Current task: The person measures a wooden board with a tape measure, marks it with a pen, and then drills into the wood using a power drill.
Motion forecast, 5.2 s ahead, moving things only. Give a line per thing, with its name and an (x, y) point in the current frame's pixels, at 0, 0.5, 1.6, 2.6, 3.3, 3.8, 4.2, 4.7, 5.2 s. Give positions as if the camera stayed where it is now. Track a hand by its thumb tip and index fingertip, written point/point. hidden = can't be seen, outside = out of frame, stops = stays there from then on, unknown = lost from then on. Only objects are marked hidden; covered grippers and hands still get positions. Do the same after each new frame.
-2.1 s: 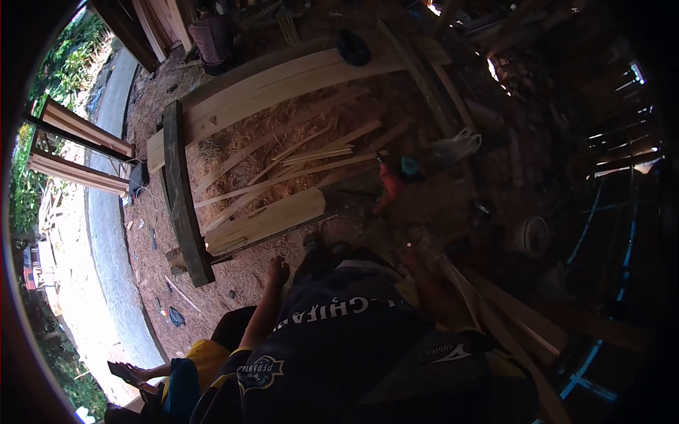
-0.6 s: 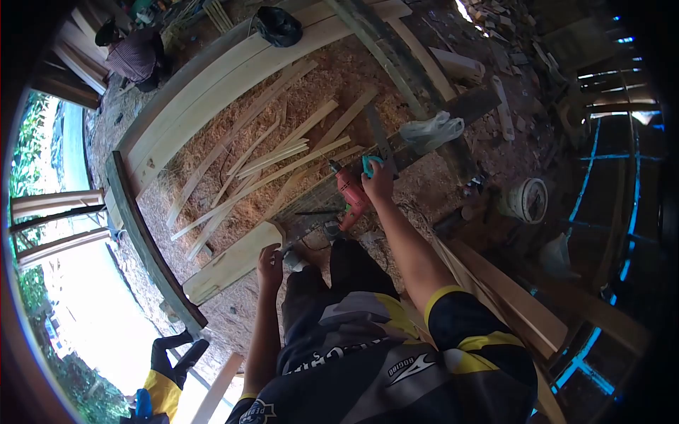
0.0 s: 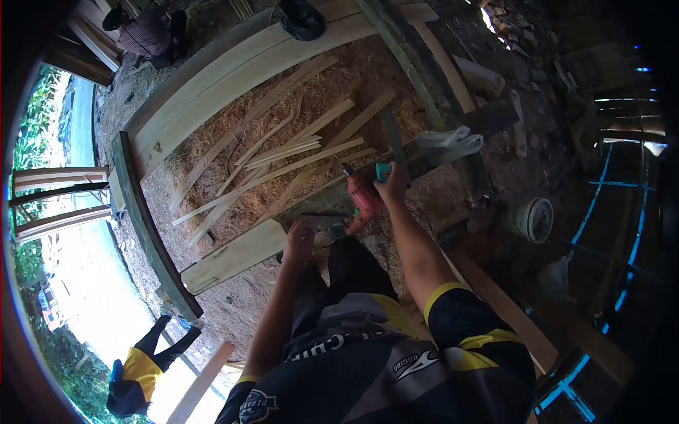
pink and teal tape measure: (383, 172) (328, 233) (183, 325) (175, 348) (207, 320) (222, 303) (237, 289) (263, 277) (276, 279)
left hand: (311, 228)/(312, 222) (297, 237)/(301, 224) (185, 328)/(175, 313) (174, 357)/(162, 349) (205, 342)/(197, 333) (218, 318)/(211, 310) (238, 296)/(231, 285) (266, 283)/(260, 271) (271, 264)/(275, 265)
right hand: (375, 180)/(390, 164) (327, 251)/(341, 220) (191, 334)/(191, 320) (181, 334)/(186, 333) (251, 296)/(258, 297) (265, 276)/(274, 273) (268, 252)/(270, 251) (266, 242)/(264, 238) (263, 246)/(262, 242)

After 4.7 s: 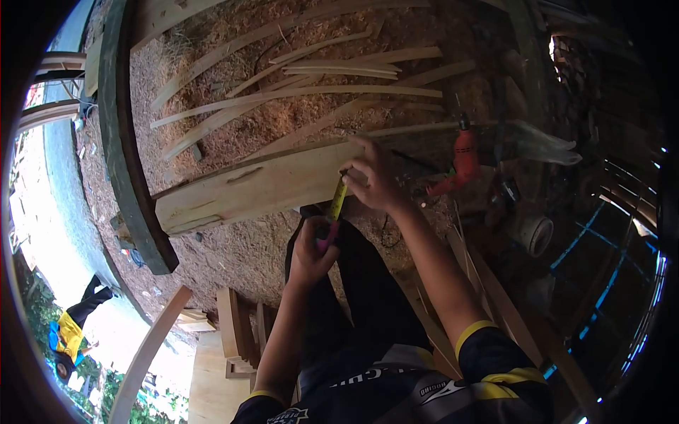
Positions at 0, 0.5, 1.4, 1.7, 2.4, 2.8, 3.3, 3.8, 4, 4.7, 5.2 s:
pink and teal tape measure: (327, 233) (341, 238) (351, 235) (352, 238) (376, 228) (373, 221) (370, 164) (348, 145) (362, 147) (353, 175) (352, 184)
left hand: (333, 244)/(325, 221) (334, 212)/(340, 214) (334, 211)/(339, 212) (335, 213)/(336, 217) (332, 176)/(330, 165) (324, 199)/(322, 191) (328, 192)/(327, 184) (314, 143)/(322, 135) (311, 144)/(313, 133) (324, 147)/(339, 142) (336, 147)/(338, 144)
right hand: (348, 176)/(346, 169) (336, 182)/(336, 175) (349, 254)/(360, 233) (347, 259)/(359, 234) (375, 243)/(385, 225) (377, 233)/(385, 205) (383, 172)/(370, 145) (357, 157)/(349, 134) (362, 166)/(375, 147) (343, 192)/(364, 186) (349, 196)/(354, 163)

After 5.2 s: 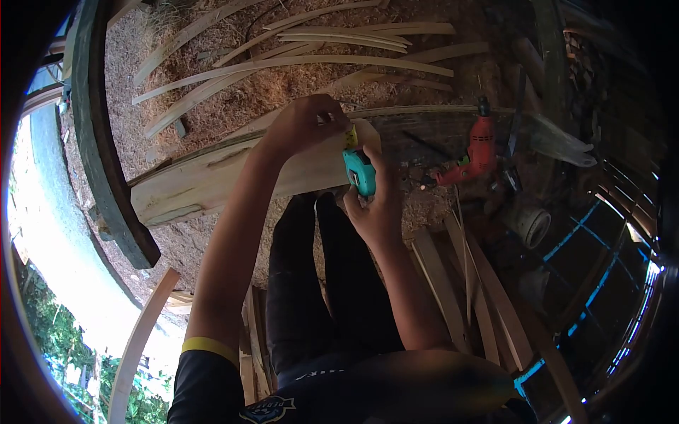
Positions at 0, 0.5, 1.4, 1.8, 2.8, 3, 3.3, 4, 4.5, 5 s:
pink and teal tape measure: (360, 172) (354, 172) (352, 173) (352, 174) (361, 177) (360, 160) (363, 164) (358, 164) (361, 161) (359, 156)
left hand: (341, 125)/(343, 121) (345, 127)/(338, 121) (345, 126)/(338, 120) (347, 126)/(347, 118) (341, 199)/(338, 196) (345, 194)/(341, 189) (345, 195)/(339, 193) (353, 190)/(346, 192) (345, 175)/(309, 140) (346, 182)/(344, 138)
right hand: (356, 186)/(366, 148) (349, 189)/(358, 151) (345, 189)/(359, 151) (344, 186)/(357, 150) (372, 179)/(356, 168) (368, 170)/(347, 163) (361, 193)/(352, 172) (359, 184)/(347, 162) (352, 185)/(347, 141) (355, 183)/(359, 130)

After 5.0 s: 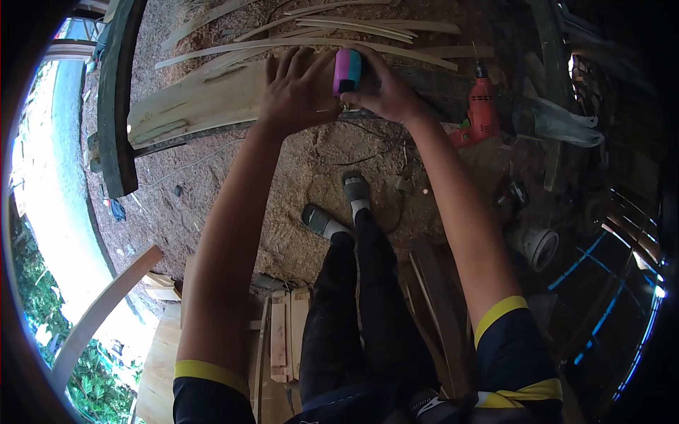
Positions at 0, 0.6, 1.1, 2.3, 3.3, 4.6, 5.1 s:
pink and teal tape measure: (347, 72) (344, 64) (344, 61) (334, 62) stops
left hand: (333, 107)/(332, 47) (339, 99)/(329, 39) (335, 107)/(325, 34) (328, 109)/(321, 39) (331, 107)/(317, 39) (322, 106)/(323, 38) (327, 107)/(324, 36)
right hand: (341, 99)/(348, 47) (341, 95)/(342, 38) (340, 90)/(340, 39) (333, 93)/(332, 38) stops

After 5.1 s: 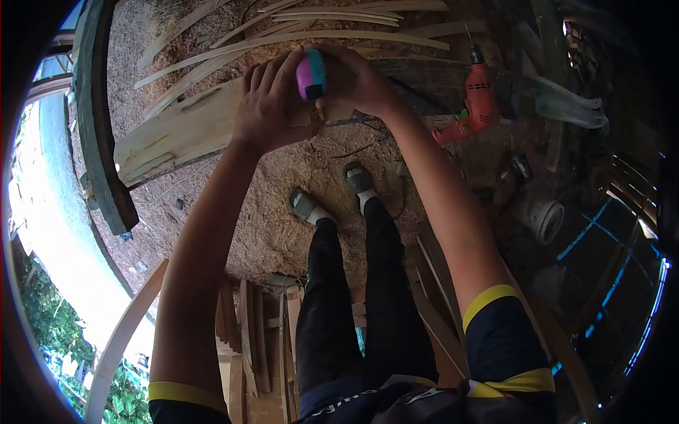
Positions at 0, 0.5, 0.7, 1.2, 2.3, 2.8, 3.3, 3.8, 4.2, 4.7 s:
black pen: (414, 92) (414, 92) (414, 92) (414, 92) (419, 70) (394, 98) (374, 97) (364, 100) stops
left hand: (314, 121)/(297, 46) (314, 114)/(298, 48) (318, 116)/(298, 52) (316, 118)/(304, 58) stops
right hand: (314, 110)/(313, 47) (315, 110)/(312, 47) (315, 110)/(314, 48) (316, 108)/(317, 48) (413, 88)/(420, 82) (368, 81)/(363, 83) (337, 105)/(340, 102) (327, 114)/(334, 103) stops

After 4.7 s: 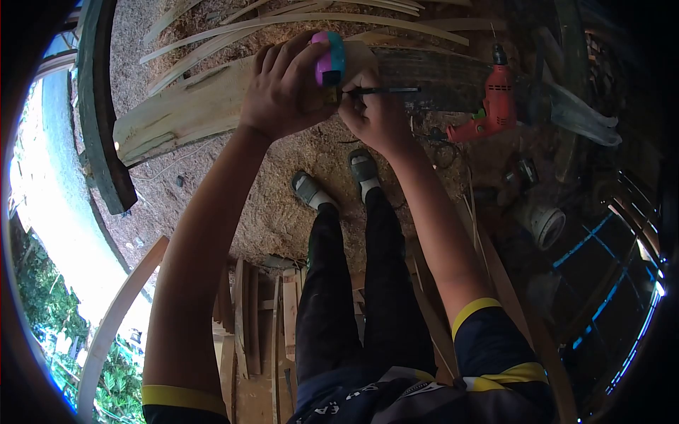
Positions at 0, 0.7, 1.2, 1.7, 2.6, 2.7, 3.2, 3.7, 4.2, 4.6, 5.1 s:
black pen: (381, 90) (384, 88) (385, 88) (385, 87) (385, 86) (384, 86) (385, 86) (385, 87) (386, 86) (419, 84) (383, 59)
right hand: (341, 99)/(350, 87) (342, 100)/(351, 91) (343, 99)/(350, 90) (343, 100)/(350, 91) (344, 97)/(349, 90) (345, 97)/(350, 90) (344, 99)/(351, 90) (344, 99)/(350, 88) (344, 96)/(350, 90) (369, 76)/(370, 69) (332, 90)/(346, 38)

